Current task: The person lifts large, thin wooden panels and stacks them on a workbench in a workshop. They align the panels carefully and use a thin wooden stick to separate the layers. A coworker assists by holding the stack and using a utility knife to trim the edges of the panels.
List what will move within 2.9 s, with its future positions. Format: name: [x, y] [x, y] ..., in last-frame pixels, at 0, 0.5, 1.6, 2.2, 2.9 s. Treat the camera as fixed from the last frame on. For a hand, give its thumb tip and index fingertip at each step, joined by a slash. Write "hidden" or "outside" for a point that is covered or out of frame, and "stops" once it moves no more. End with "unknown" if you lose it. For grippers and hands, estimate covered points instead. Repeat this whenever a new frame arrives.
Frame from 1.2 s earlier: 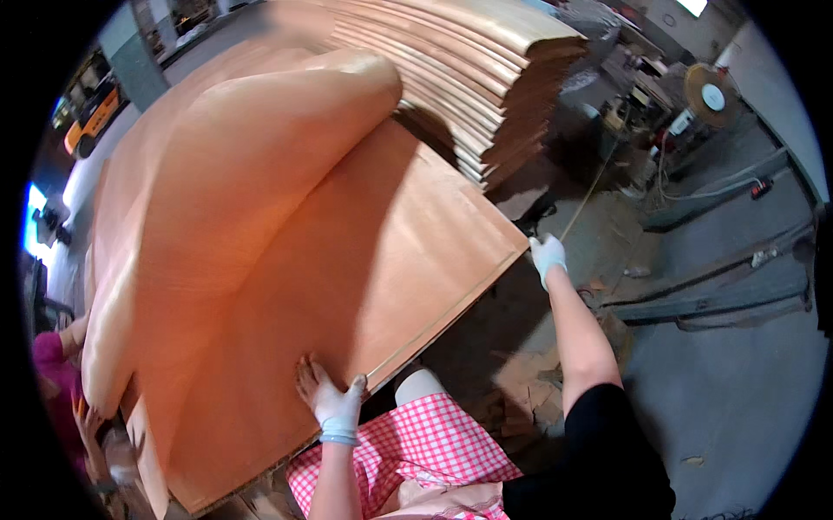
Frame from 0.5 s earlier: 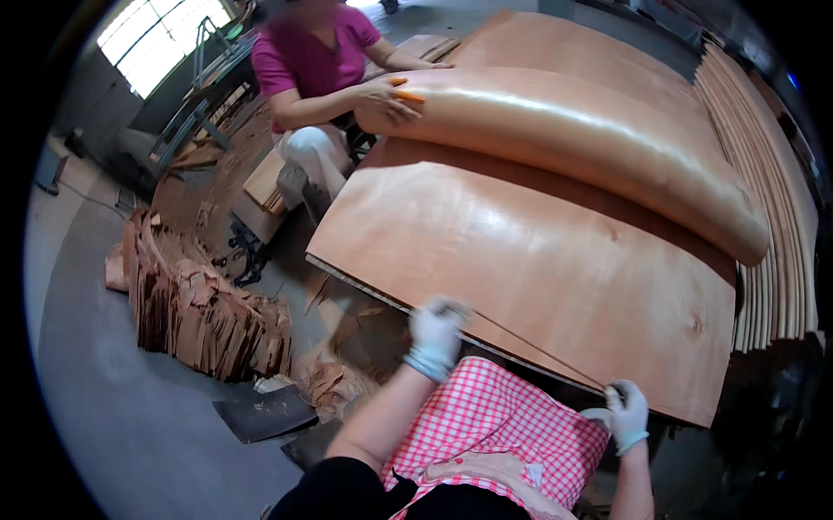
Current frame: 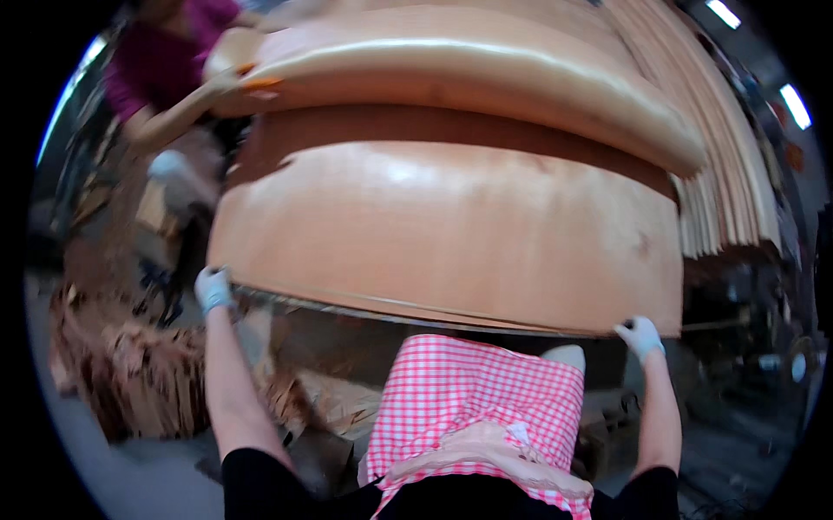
thin tan strip: [423, 309] [561, 325] [600, 331] [403, 303] [495, 316]
left hand: [224, 270]/[222, 270] [511, 307]/[499, 264] [578, 351]/[580, 330] [240, 267]/[238, 265] [352, 263]/[319, 240]
right hand: [613, 329]/[622, 326] [594, 326]/[602, 324] [619, 341]/[619, 341] [607, 329]/[607, 326] [594, 325]/[604, 323]

